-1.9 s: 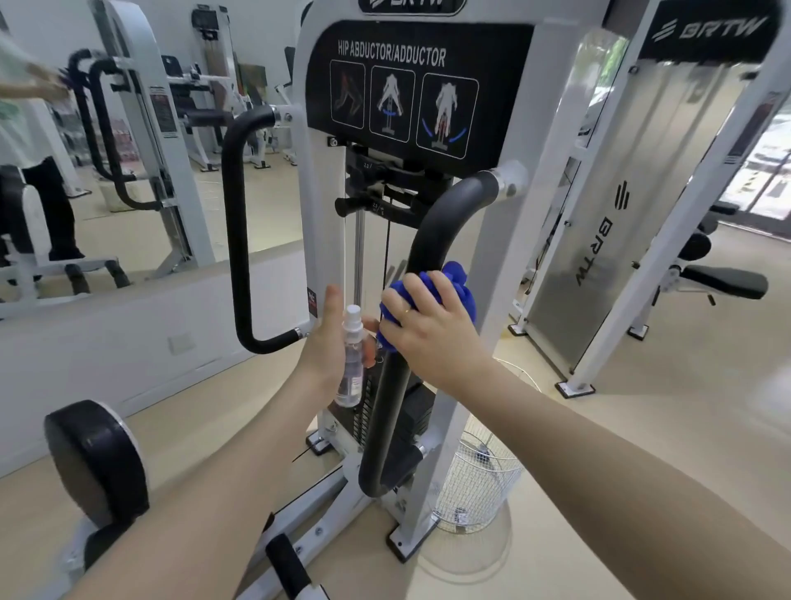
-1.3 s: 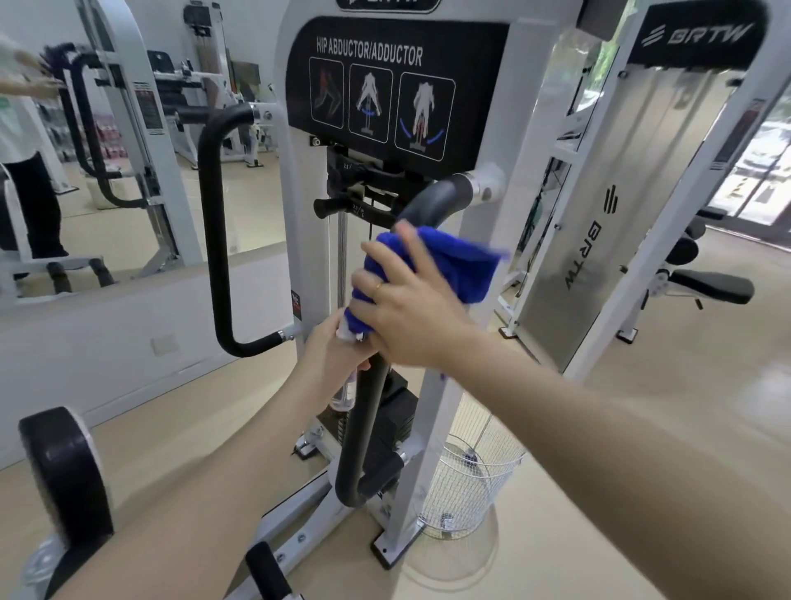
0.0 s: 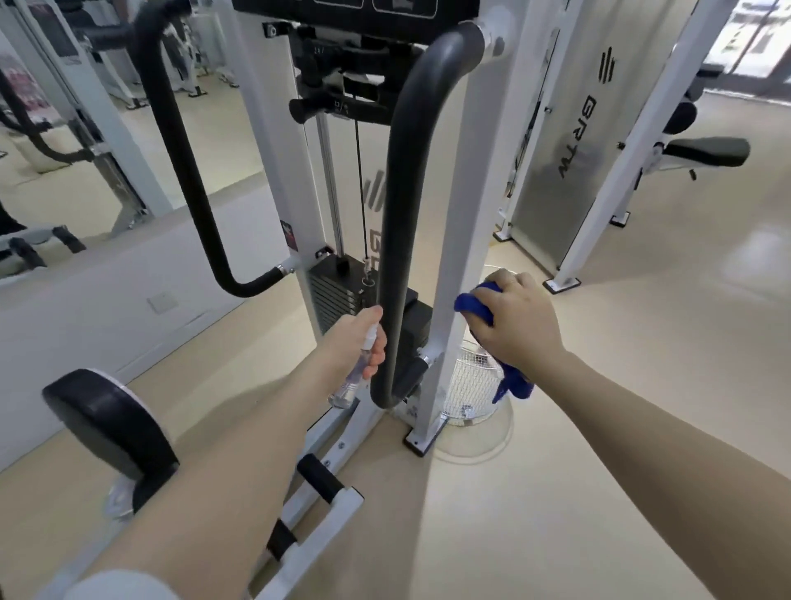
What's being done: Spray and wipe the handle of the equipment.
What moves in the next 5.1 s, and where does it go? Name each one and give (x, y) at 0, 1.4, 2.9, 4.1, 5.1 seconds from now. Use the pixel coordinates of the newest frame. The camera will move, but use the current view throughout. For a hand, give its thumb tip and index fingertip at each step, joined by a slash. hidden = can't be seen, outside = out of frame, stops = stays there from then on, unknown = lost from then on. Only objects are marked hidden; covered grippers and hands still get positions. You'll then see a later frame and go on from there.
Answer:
small clear spray bottle: (358, 365) (331, 343) (327, 298) (329, 332) (336, 294)
blue cleaning cloth: (494, 336) (395, 235) (410, 131) (391, 313) (396, 325)
left hand: (383, 308)/(379, 348) (350, 294)/(358, 294) (340, 292)/(356, 256) (341, 328)/(355, 303) (356, 287)/(382, 266)
right hand: (466, 311)/(473, 309) (390, 247)/(388, 244) (383, 147)/(391, 111) (377, 304)/(391, 295) (367, 317)/(396, 302)

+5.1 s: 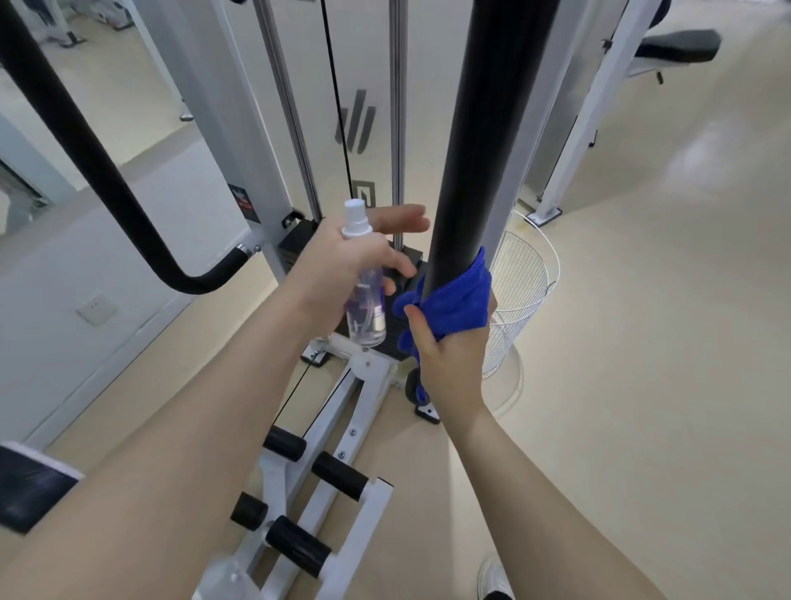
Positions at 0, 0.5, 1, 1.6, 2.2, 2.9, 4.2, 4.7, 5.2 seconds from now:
small clear spray bottle: (362, 278) (380, 287) (384, 290) (388, 327) (385, 357) (392, 353) (404, 373) stops
blue cleaning cloth: (451, 307) (456, 305) (452, 339) (434, 392) (447, 360) (440, 363) (503, 388) (439, 374) (430, 408)
left hand: (393, 263)/(426, 222) (439, 247)/(452, 238) (432, 250)/(438, 229) (429, 292)/(434, 262) (421, 325)/(424, 308) (432, 344)/(426, 325) (420, 337)/(424, 324) stops
right hand: (404, 302)/(444, 274) (408, 310)/(440, 279) (421, 364)/(425, 325) (408, 401)/(429, 387) (405, 367)/(411, 358) (416, 368)/(424, 340) (505, 351)/(507, 365) (425, 342)/(436, 354) (420, 351)/(421, 372)

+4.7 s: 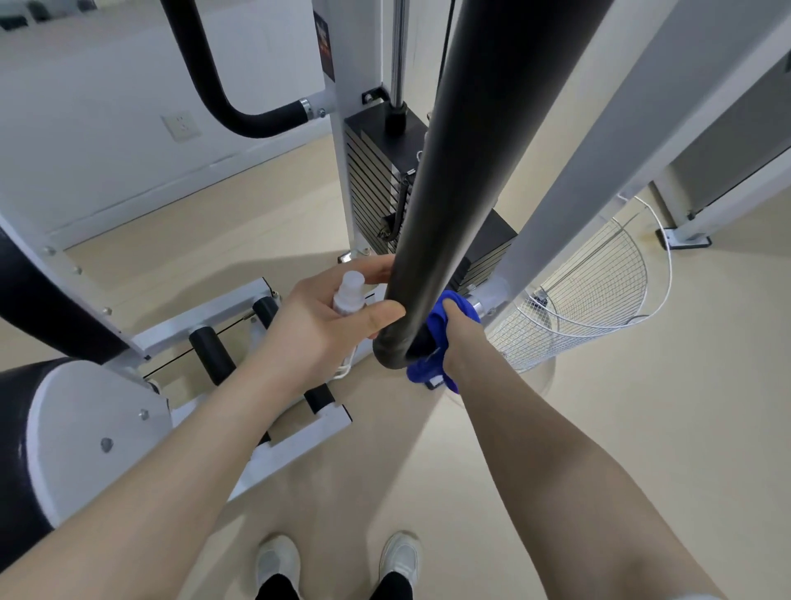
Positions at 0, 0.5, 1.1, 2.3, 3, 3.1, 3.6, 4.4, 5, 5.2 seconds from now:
small clear spray bottle: (347, 309) (349, 309) (263, 320) (281, 345) (245, 290) (252, 285) (265, 74) outside outside outside
blue cleaning cloth: (435, 344) (404, 373) (352, 353) (403, 319) (398, 265) (392, 290) (505, 22) (444, 270) hidden hidden
left hand: (396, 293)/(400, 264) (397, 291)/(396, 264) (308, 274)/(322, 256) (324, 322)/(340, 309) (294, 266)/(313, 259) (299, 261)/(318, 257) (352, 21)/outside outside unknown
right hand: (437, 302)/(444, 322) (425, 308)/(417, 331) (400, 309)/(365, 315) (382, 310)/(444, 306) (378, 237)/(448, 223) (377, 266)/(420, 249) outside (483, 259)/(505, 255) unknown

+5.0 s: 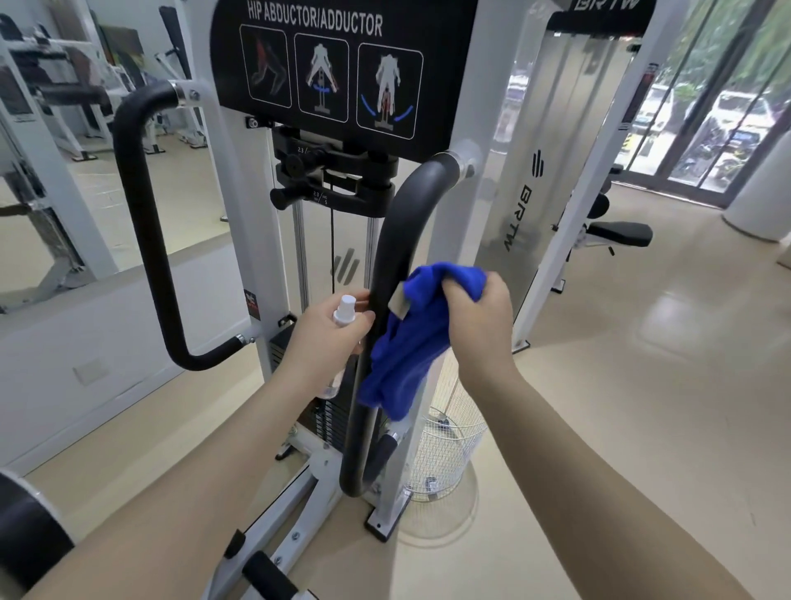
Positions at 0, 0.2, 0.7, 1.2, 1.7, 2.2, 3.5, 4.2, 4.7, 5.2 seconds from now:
small clear spray bottle: (339, 340) (342, 338) (349, 321) (353, 301) (315, 343) (159, 310) (130, 312) (117, 233) (125, 215) (127, 213)
blue cleaning cloth: (414, 332) (424, 294) (423, 262) (434, 258) (452, 182) (227, 303) (195, 283) (147, 182) (159, 164) (163, 177)
left hand: (369, 310)/(377, 291) (373, 308)/(377, 292) (387, 293)/(378, 251) (386, 286)/(379, 253) (339, 285)/(338, 310) (162, 246)/(169, 285) (132, 268)/(138, 285) (134, 220)/(131, 201) (141, 205)/(136, 192) (140, 205)/(137, 193)
right hand: (444, 278)/(449, 281) (445, 213)/(461, 195) (407, 225)/(388, 202) (403, 212)/(384, 192) (384, 191)/(362, 166) (233, 258)/(222, 253) (196, 236)/(192, 231) (133, 137)/(127, 126) (129, 115)/(118, 99) (119, 133)/(103, 122)

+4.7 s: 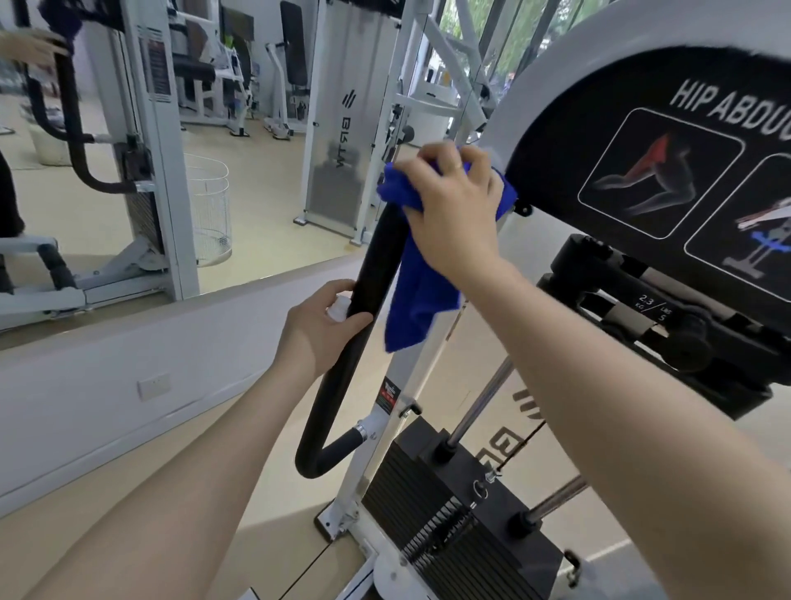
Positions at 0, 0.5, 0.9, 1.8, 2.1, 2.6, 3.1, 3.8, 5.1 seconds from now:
small clear spray bottle: (336, 312) (340, 311) (277, 378) (246, 522) (317, 487) (299, 478) (282, 468) (290, 456) (264, 498)
blue cleaning cloth: (423, 266) (426, 289) (409, 326) (374, 394) (402, 583) (379, 531) (310, 510) (369, 465) (347, 479)
left hand: (364, 306)/(353, 278) (365, 306)/(355, 281) (293, 357)/(308, 336) (276, 470)/(267, 506) (319, 470)/(319, 503) (342, 455)/(341, 482) (306, 457)/(297, 428) (309, 451)/(307, 432) (280, 480)/(286, 462)
right hand: (412, 194)/(399, 168) (390, 217)/(370, 196) (354, 350)/(339, 324) (332, 409)/(318, 400) (383, 521)/(375, 507) (376, 487)/(371, 468) (321, 461)/(309, 454) (371, 431)/(359, 407) (336, 463)/(329, 455)

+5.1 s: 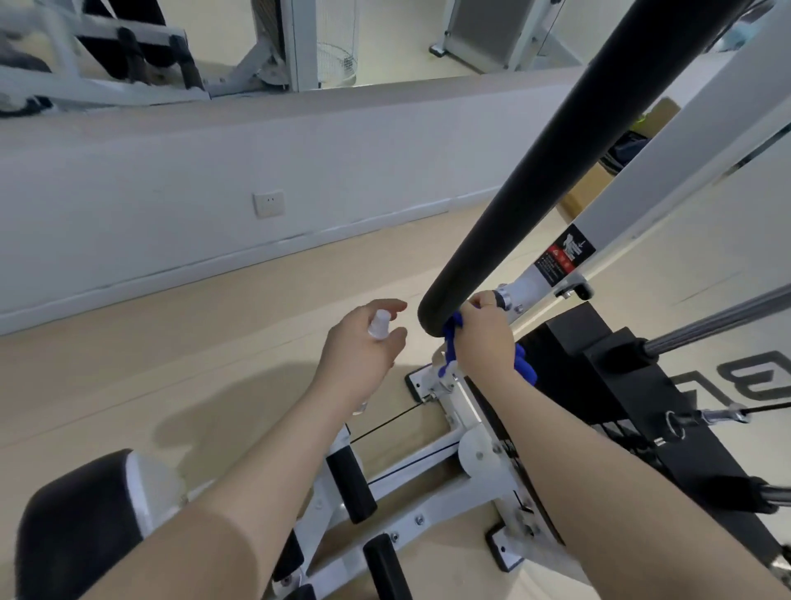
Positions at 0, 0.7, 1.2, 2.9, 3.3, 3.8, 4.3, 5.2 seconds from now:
small clear spray bottle: (374, 340) (362, 358) (344, 373) (417, 303) (417, 299) (418, 295) (414, 304) (304, 330)
blue cleaning cloth: (476, 350) (453, 341) (481, 301) (439, 354) (501, 302) (489, 321) (444, 373) (369, 364)
left hand: (399, 324)/(409, 302) (381, 317)/(392, 295) (363, 349)/(379, 335) (450, 301)/(444, 283) (450, 303)/(442, 287) (454, 304)/(445, 286) (449, 307)/(429, 280) (323, 269)/(332, 269)
right hand: (465, 326)/(456, 314) (449, 335)/(477, 267) (432, 349)/(423, 335) (456, 327)/(463, 311) (520, 300)/(520, 274) (485, 290)/(480, 279) (453, 315)/(448, 307) (385, 309)/(378, 289)

